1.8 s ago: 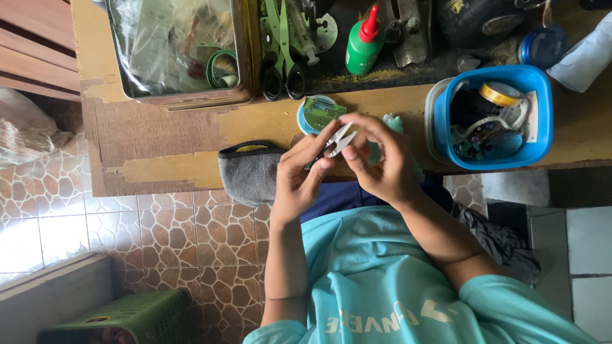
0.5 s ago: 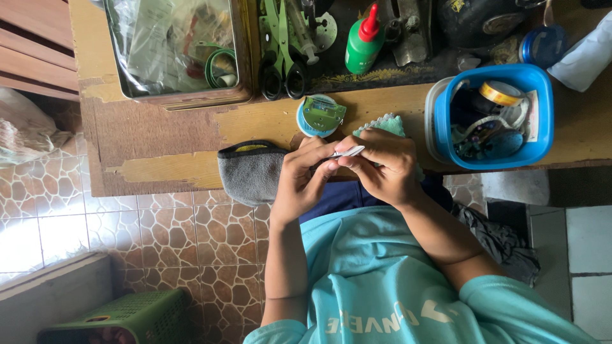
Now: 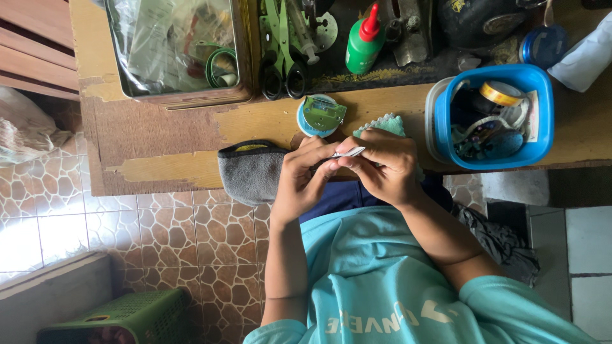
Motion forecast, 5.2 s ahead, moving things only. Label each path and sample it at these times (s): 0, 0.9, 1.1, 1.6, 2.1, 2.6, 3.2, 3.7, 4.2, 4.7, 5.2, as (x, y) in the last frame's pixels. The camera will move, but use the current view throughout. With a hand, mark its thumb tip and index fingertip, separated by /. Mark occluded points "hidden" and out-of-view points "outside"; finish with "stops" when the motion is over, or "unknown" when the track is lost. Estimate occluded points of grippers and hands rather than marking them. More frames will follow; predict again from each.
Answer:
right hand: (337, 157)/(344, 146) (336, 162)/(343, 150) (336, 163)/(343, 149) (336, 163)/(343, 151) (335, 165)/(342, 151) (336, 167)/(339, 145) (340, 162)/(342, 147) (340, 154)/(342, 146) (340, 156)/(343, 148) (340, 155)/(344, 147) (351, 137)/(349, 137)

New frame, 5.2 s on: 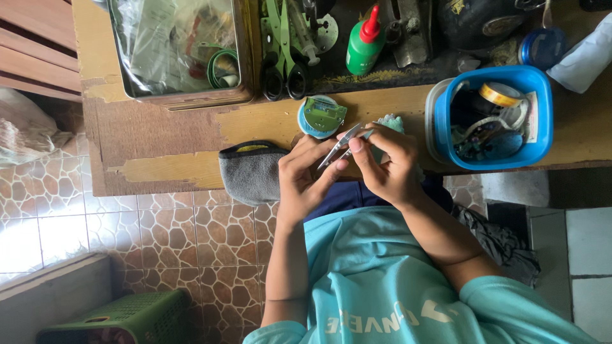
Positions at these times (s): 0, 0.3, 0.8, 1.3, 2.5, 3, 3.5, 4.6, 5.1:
small metal thread snips: (341, 147) (345, 144) (350, 143) (355, 140) (354, 135) (345, 127) (341, 130) (362, 155) (370, 153)
left hand: (346, 164)/(340, 143) (342, 157)/(339, 149) (347, 160)/(341, 149) (347, 161)/(339, 153) (338, 155)/(336, 148) (333, 148)/(333, 139) (330, 148)/(341, 136) (352, 170)/(342, 152) (359, 171)/(346, 146)
right hand: (352, 138)/(350, 138) (353, 139)/(352, 141) (362, 138)/(362, 142) (367, 141)/(362, 136) (357, 141)/(351, 142) (344, 144)/(345, 136) (360, 139)/(356, 122) (371, 165)/(367, 149) (373, 162)/(376, 149)

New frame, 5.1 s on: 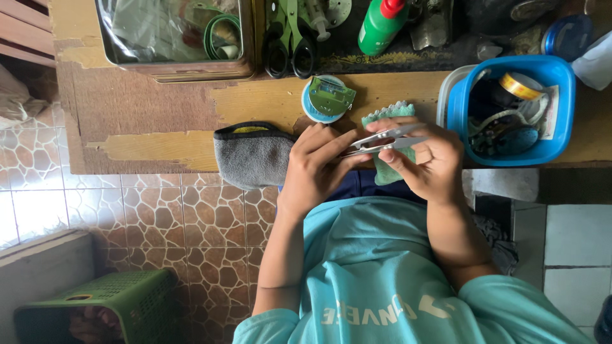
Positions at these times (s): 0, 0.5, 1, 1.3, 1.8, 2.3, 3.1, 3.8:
left hand: (367, 160)/(354, 132) (363, 151)/(358, 127) (358, 151)/(356, 129) (356, 152)/(355, 132) (365, 154)/(358, 133) (368, 154)/(361, 130) (349, 151)/(354, 136) (354, 151)/(352, 133)
right hand: (383, 151)/(387, 137) (382, 144)/(384, 138) (378, 145)/(380, 137) (377, 147)/(381, 139) (376, 148)/(382, 144) (376, 149)/(383, 144) (370, 146)/(374, 144) (370, 148)/(377, 148)

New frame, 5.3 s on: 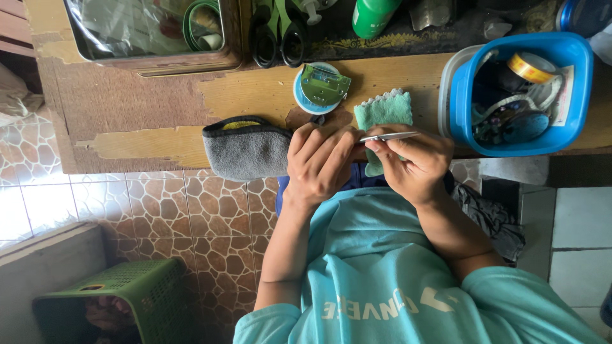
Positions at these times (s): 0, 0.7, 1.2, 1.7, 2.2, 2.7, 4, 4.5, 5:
small metal thread snips: (380, 138) (375, 127) (365, 127) (360, 128) (363, 125) (363, 126) (368, 133) (368, 136) (363, 135)
left hand: (354, 143)/(350, 130) (358, 148)/(355, 125) (353, 138)/(354, 120) (353, 136)/(351, 121) (356, 136)/(356, 120) (355, 140)/(357, 125) (349, 143)/(353, 126) (349, 137)/(351, 120) (343, 133)/(353, 116)
right hand: (368, 138)/(375, 135) (375, 132)/(382, 126) (368, 139)/(366, 131) (368, 137)/(370, 134) (369, 130)/(368, 129) (370, 132)/(367, 130) (368, 134)/(373, 128) (371, 131)/(373, 120) (365, 129)/(365, 124)

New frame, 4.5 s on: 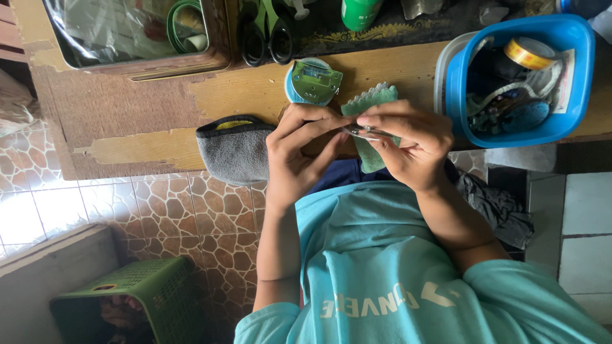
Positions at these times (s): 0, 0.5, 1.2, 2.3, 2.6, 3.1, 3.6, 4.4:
small metal thread snips: (361, 133) (357, 131) (357, 127) (366, 115) (366, 116) (371, 113) (380, 113) (377, 122)
left hand: (342, 134)/(344, 117) (337, 130)/(345, 112) (328, 132)/(345, 113) (356, 132)/(346, 112) (357, 133)/(347, 113) (363, 134)/(345, 108) (364, 138)/(346, 117) (363, 146)/(348, 126)
right hand: (365, 127)/(366, 116) (359, 125)/(358, 120) (366, 121)/(359, 111) (367, 124)/(362, 107) (367, 121)/(362, 106) (375, 121)/(372, 101) (385, 126)/(377, 101) (377, 131)/(372, 122)

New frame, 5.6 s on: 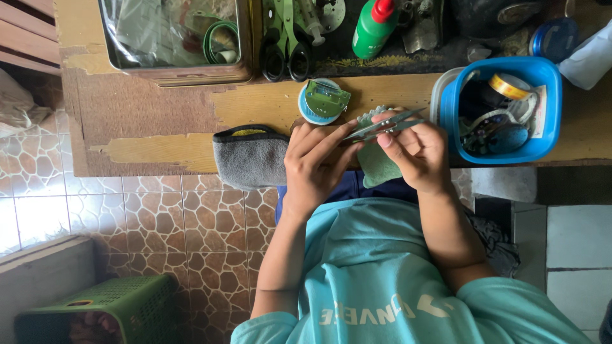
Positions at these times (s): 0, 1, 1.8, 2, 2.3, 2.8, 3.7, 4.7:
small metal thread snips: (382, 128) (384, 126) (382, 133) (378, 135) (371, 137) (372, 131) (382, 133) (382, 125)
left hand: (359, 147)/(351, 123) (360, 150)/(354, 127) (358, 156)/(352, 131) (354, 157)/(347, 131) (347, 158)/(340, 135) (348, 155)/(343, 132) (366, 162)/(355, 138) (311, 147)/(300, 136)
right hand: (385, 139)/(381, 119) (389, 138)/(384, 120) (384, 148)/(386, 132) (384, 147)/(386, 134) (382, 148)/(383, 122) (386, 137)/(387, 111) (387, 141)/(389, 118) (378, 141)/(373, 119)

